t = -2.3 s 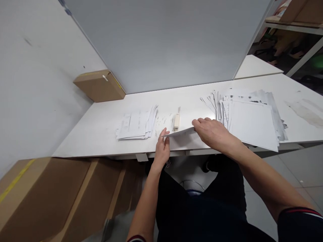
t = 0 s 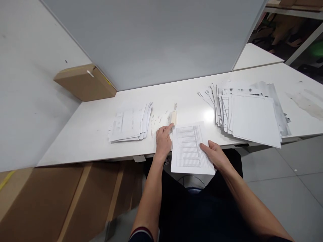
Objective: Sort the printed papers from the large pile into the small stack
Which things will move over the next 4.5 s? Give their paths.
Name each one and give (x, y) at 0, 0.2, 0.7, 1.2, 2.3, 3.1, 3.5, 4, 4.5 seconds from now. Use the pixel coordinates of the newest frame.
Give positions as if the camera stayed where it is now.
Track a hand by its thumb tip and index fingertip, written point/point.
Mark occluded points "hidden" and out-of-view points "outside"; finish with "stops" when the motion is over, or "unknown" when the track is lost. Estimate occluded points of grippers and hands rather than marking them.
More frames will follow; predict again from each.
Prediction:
papers printed with a table: (191, 148) (190, 148) (249, 117) stops
papers printed with dense text: (126, 125) (126, 125) (126, 125) (126, 125) (171, 142) (177, 151) (174, 155) (173, 122) (172, 122)
left hand: (166, 133)/(173, 124) (166, 134)/(173, 125) (135, 137)/(135, 132) (135, 135)/(134, 130) (160, 152)/(159, 153) (159, 168)/(153, 163) (164, 157)/(164, 153) (163, 130)/(158, 123) (160, 133)/(150, 126)
right hand: (200, 144)/(197, 144) (199, 144)/(196, 144) (263, 116)/(261, 116) (269, 127)/(284, 116) (186, 153)/(181, 153) (188, 164)/(185, 157) (192, 164)/(189, 165) (190, 129)/(188, 125) (194, 128)/(189, 126)

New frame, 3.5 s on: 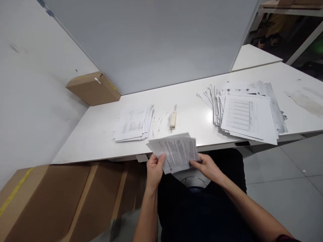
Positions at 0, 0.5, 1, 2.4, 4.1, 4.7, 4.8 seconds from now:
papers printed with dense text: (174, 153) (173, 121) (171, 121) (186, 148) (249, 103) (240, 109) (240, 109)
left hand: (165, 154)/(165, 150) (163, 128)/(158, 122) (159, 131)/(151, 125) (166, 133)/(163, 129) (142, 136)/(138, 132) (133, 132)/(135, 132) (138, 135)/(139, 134)
right hand: (191, 161)/(188, 162) (188, 128)/(186, 123) (191, 126)/(187, 125) (196, 148)/(194, 149) (260, 111)/(260, 114) (231, 130)/(235, 122) (212, 139)/(210, 134)

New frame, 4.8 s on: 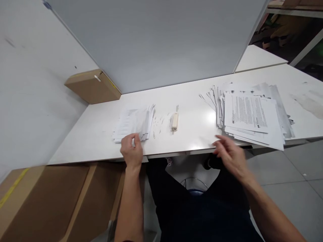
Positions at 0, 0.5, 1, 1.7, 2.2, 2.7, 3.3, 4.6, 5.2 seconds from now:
papers printed with a form: (133, 124) (175, 151) (177, 153) (179, 159) (182, 158) (179, 159) (176, 157) (176, 125) (178, 122)
left hand: (139, 138)/(140, 136) (177, 167)/(177, 162) (164, 161)/(160, 155) (163, 158)/(166, 160) (169, 156)/(172, 155) (161, 155)/(159, 153) (158, 156)/(154, 152) (161, 131)/(159, 129) (162, 128)/(164, 126)
right hand: (216, 143)/(214, 137) (190, 156)/(193, 163) (192, 156)/(195, 162) (196, 155)/(195, 161) (196, 154)/(190, 159) (194, 158)/(190, 158) (200, 155)/(194, 154) (191, 130)/(188, 125) (189, 129)/(185, 123)

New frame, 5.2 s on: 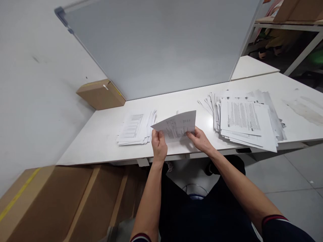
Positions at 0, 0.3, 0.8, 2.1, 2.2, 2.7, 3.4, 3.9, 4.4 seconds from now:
papers printed with a form: (176, 125) (174, 128) (177, 137) (193, 154) (193, 153) (195, 149) (239, 126) (248, 118) (248, 118)
left hand: (161, 131)/(164, 129) (162, 133)/(149, 124) (169, 142)/(170, 140) (170, 137)/(172, 128) (171, 137)/(172, 127) (170, 137)/(176, 128) (170, 136)/(175, 128) (141, 140)/(137, 135) (138, 140)/(139, 137)
right hand: (187, 132)/(183, 126) (193, 128)/(188, 127) (196, 130)/(190, 133) (199, 153)/(195, 152) (199, 152)/(195, 151) (200, 148)/(197, 147) (245, 128)/(245, 127) (243, 125)/(248, 116) (193, 151)/(190, 147)

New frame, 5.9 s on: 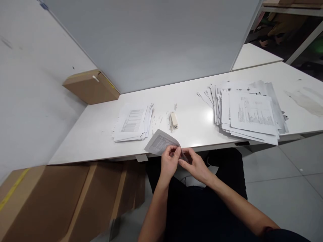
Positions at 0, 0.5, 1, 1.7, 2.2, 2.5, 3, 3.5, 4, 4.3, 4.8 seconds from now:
printed papers with a blank side: (164, 145) (164, 145) (173, 156) (176, 159) (170, 145) (169, 122) (173, 125) (174, 132) (174, 133) (187, 136) (197, 149)
left hand: (180, 148)/(179, 150) (177, 148)/(177, 151) (179, 161)/(179, 165) (161, 165)/(160, 170) (158, 154)/(155, 145) (158, 133)/(153, 128) (162, 131)/(160, 127) (166, 137)/(160, 129) (169, 138)/(169, 136) (165, 137)/(166, 139) (167, 131)/(168, 132)
right hand: (180, 160)/(179, 152) (182, 159)/(179, 153) (184, 155)/(183, 161) (190, 153)/(185, 154) (187, 150)/(186, 151) (188, 129)/(187, 126) (187, 129)/(184, 124) (199, 122)/(191, 126) (197, 125)/(191, 129) (201, 134)/(206, 138) (206, 148)/(203, 149)

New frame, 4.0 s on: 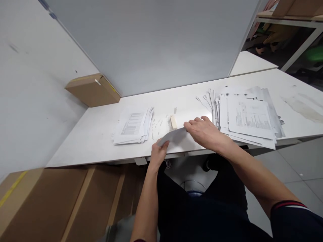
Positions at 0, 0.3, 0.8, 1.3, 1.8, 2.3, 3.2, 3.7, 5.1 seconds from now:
printed papers with a blank side: (174, 136) (187, 139) (197, 152) (194, 146) (197, 144) (248, 113) stops
papers printed with a table: (130, 125) (130, 125) (130, 125) (130, 125) (130, 125) (130, 125) (158, 133) (171, 144) (179, 149)
left hand: (169, 141)/(169, 139) (165, 140)/(166, 142) (167, 134)/(168, 135) (168, 135)/(173, 125) (168, 135)/(173, 125) (135, 139)/(135, 135) (159, 154)/(162, 148) (179, 169)/(181, 164) (154, 164)/(152, 161)
right hand: (197, 128)/(191, 132) (201, 137)/(205, 141) (206, 152)/(203, 152) (203, 147)/(200, 147) (207, 146)/(206, 147) (267, 113)/(268, 113) (194, 154)/(188, 155) (185, 156)/(187, 162) (208, 149)/(207, 151)

